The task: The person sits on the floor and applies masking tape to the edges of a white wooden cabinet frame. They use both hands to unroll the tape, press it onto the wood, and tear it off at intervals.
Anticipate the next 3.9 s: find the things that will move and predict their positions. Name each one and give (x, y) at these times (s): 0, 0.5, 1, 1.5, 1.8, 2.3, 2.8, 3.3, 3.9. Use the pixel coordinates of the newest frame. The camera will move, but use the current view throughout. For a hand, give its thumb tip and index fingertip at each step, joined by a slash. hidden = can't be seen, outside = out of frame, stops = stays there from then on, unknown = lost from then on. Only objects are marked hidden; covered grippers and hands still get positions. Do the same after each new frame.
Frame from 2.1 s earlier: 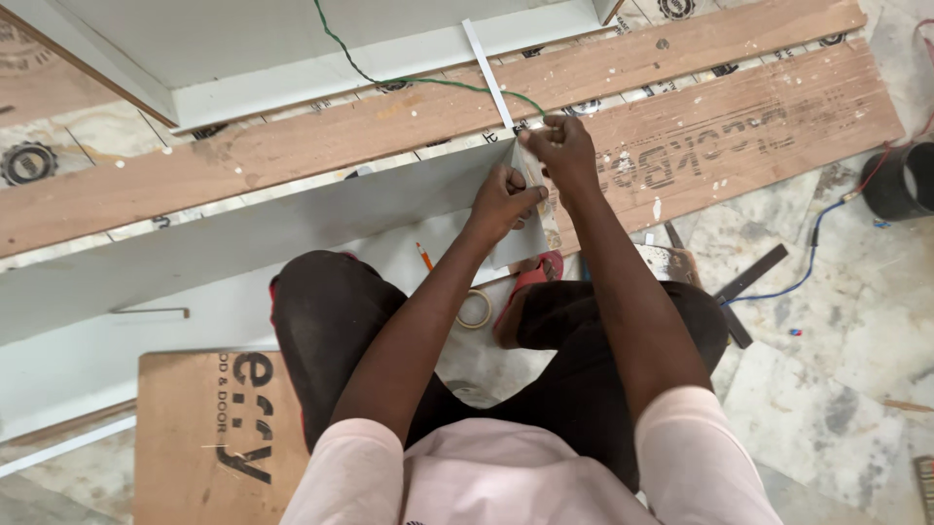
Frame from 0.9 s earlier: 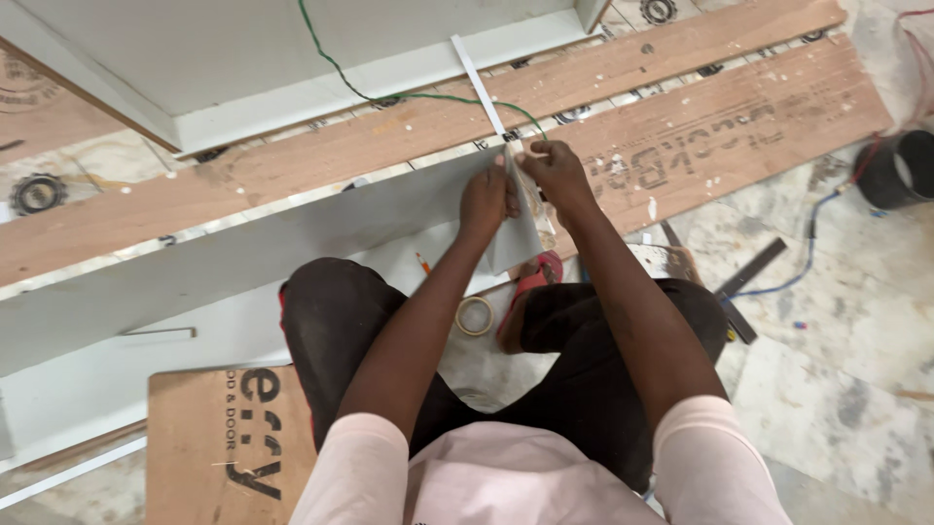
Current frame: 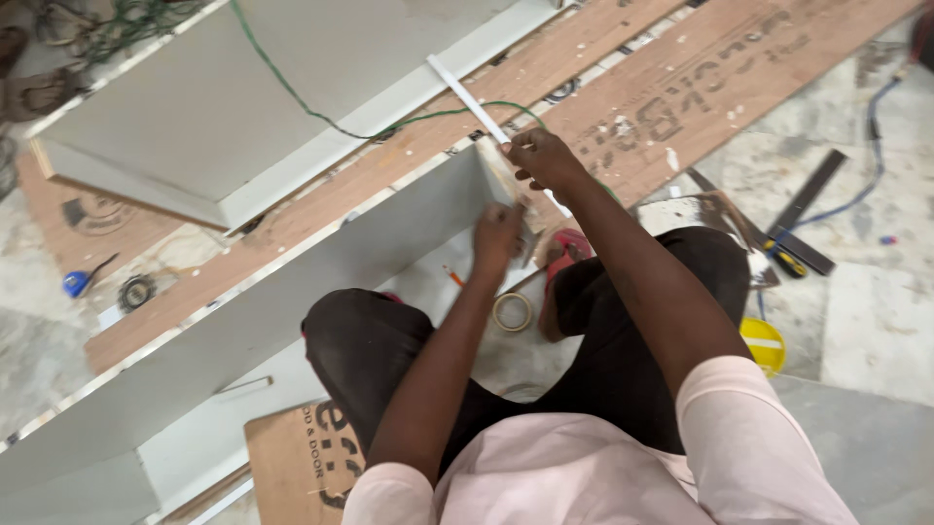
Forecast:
left hand: (526, 203)/(518, 224) (508, 183)/(501, 191) (542, 240)/(526, 239) (538, 246)/(522, 236) (524, 238)/(517, 235) (511, 194)/(461, 140) (489, 155)/(470, 150) (495, 153)/(470, 152) (488, 139)/(473, 142)
right hand: (506, 152)/(516, 148) (548, 237)/(552, 213) (563, 230)/(551, 210) (540, 242)/(550, 231) (552, 234)/(547, 227) (515, 213)/(519, 204) (517, 219)/(523, 210) (517, 221)/(520, 210) (535, 233)/(539, 218)

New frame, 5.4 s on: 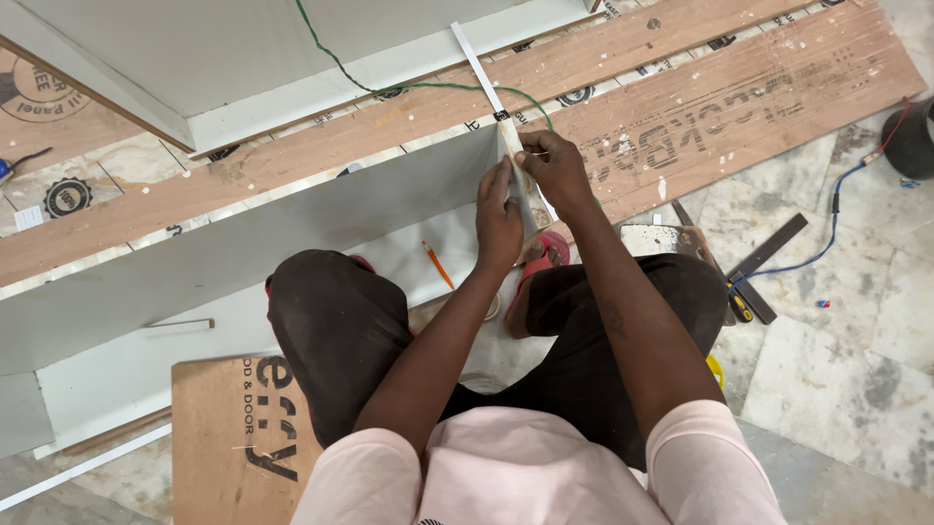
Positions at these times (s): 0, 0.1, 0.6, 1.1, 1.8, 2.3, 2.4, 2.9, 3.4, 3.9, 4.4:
left hand: (506, 200)/(508, 158) (504, 201)/(506, 154) (507, 201)/(509, 151) (500, 166)/(500, 148) (503, 172)/(501, 153) (503, 182)/(502, 140) (504, 179)/(500, 139) (515, 171)/(514, 138) (506, 170)/(501, 141) (509, 183)/(509, 144) (510, 186)/(507, 148)
right hand: (518, 157)/(516, 141) (519, 157)/(517, 140) (522, 155)/(520, 140) (522, 153)/(520, 139) (521, 158)/(522, 142) (520, 160)/(524, 141) (520, 159)/(525, 140) (530, 148)/(534, 127) (521, 156)/(525, 135) (523, 161)/(528, 141) (523, 163)/(527, 144)

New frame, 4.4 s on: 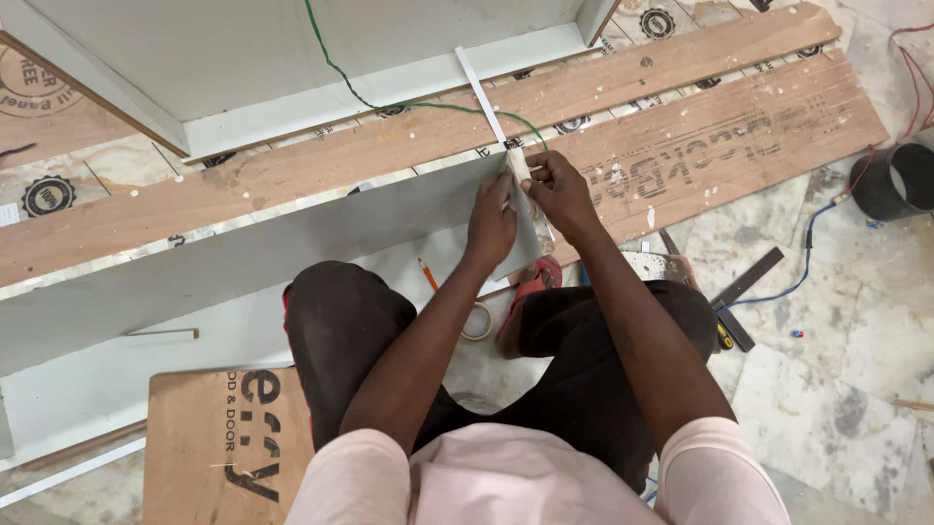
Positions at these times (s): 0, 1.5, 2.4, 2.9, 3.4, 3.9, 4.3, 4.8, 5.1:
left hand: (510, 203)/(509, 166) (499, 174)/(493, 175) (508, 195)/(507, 173) (511, 169)/(506, 191) (526, 163)/(512, 186) (526, 177)/(508, 196) (529, 229)/(523, 236) (530, 234)/(524, 245) (539, 248)/(529, 253)
right hand: (525, 182)/(529, 162) (523, 183)/(526, 164) (526, 181)/(528, 163) (538, 171)/(533, 161) (528, 192)/(531, 171) (537, 242)/(541, 217) (549, 236)/(542, 216) (541, 235)/(540, 207) (544, 234)/(542, 206)

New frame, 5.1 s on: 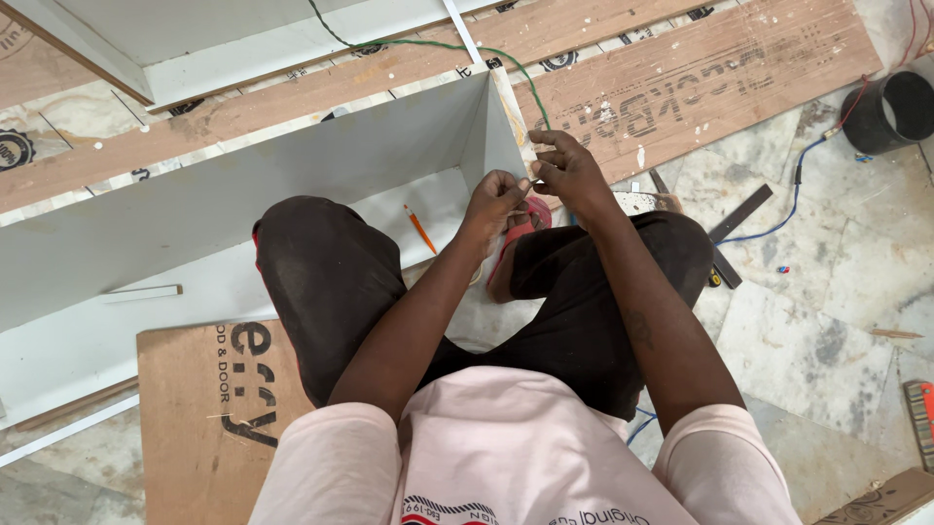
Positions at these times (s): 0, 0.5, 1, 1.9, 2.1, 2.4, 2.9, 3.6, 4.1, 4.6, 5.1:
roll of cream masking tape: (477, 271) (477, 271) (477, 271) (477, 271) (477, 271) (477, 271) (478, 275) (474, 210) (467, 100) outside (477, 5)
left hand: (529, 182)/(518, 189) (519, 166)/(501, 162) (529, 190)/(517, 160) (486, 185)/(486, 172) (461, 174)/(465, 186) (482, 243)/(475, 243) (486, 291)/(485, 290) (500, 294)/(500, 287) (468, 60)/(467, 63) (382, 11)/outside outside/(404, 5)
right hand: (533, 165)/(531, 136) (541, 161)/(529, 143) (541, 165)/(526, 151) (552, 170)/(543, 161) (555, 151)/(557, 164) (487, 160)/(502, 167) (532, 91)/(537, 92) (552, 73)/(550, 79) (495, 100)/(485, 78) (469, 48)/(476, 9) (488, 61)/(484, 41)

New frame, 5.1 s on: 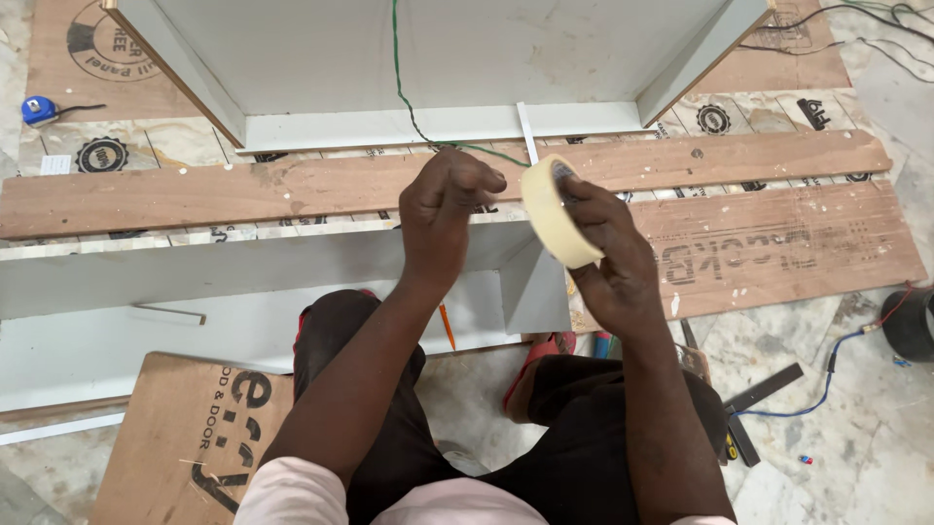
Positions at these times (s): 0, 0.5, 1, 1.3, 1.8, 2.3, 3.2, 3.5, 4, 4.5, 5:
roll of cream masking tape: (562, 213) (573, 208) (582, 204) (589, 204) (539, 217) (546, 207) (535, 189) (519, 195) (541, 200) (543, 213) (569, 218)
left hand: (479, 172)/(492, 183) (476, 168)/(485, 165) (496, 148)/(501, 155) (513, 159)/(504, 132) (497, 145)/(538, 145) (528, 178)/(505, 100) (467, 160)/(543, 133) (440, 157)/(537, 141) (483, 172)/(540, 147) (458, 138)/(472, 120) (527, 184)/(536, 187)
right hand: (557, 249)/(559, 237) (575, 245)/(575, 214) (619, 251)/(596, 206) (618, 242)/(604, 211) (585, 235)/(546, 256) (540, 235)/(542, 218) (528, 238)/(530, 216) (538, 232)/(541, 210) (522, 249)/(526, 226) (570, 253)/(549, 239) (595, 235)/(580, 221)

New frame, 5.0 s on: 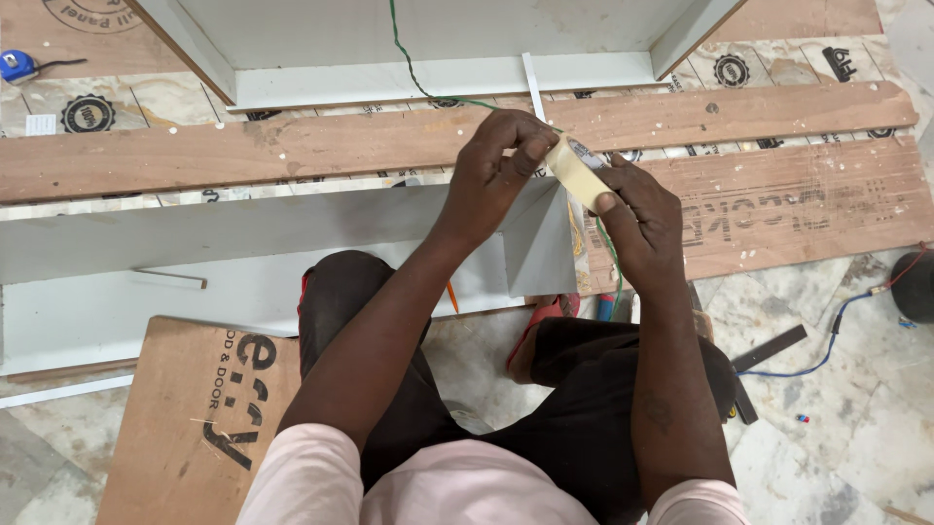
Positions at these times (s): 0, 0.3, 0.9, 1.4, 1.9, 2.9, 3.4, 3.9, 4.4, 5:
roll of cream masking tape: (581, 174) (584, 177) (580, 178) (551, 228) (534, 237) (528, 237) (534, 232) (602, 191) (607, 170) (623, 152)
left hand: (536, 140)/(545, 145) (534, 145)/(546, 151) (537, 143)/(526, 140) (577, 172)/(586, 125) (554, 143)/(568, 151) (513, 139)/(542, 160) (522, 139)/(540, 179) (482, 117)/(484, 159) (456, 94)/(470, 103) (455, 79)/(435, 92)
right hand: (606, 196)/(589, 182) (603, 196)/(588, 181) (576, 200)/(589, 157) (524, 230)/(587, 130) (504, 242)/(563, 151) (520, 244)/(547, 149) (528, 231)/(525, 163) (590, 189)/(629, 131) (632, 183)/(645, 138) (642, 169)/(659, 133)

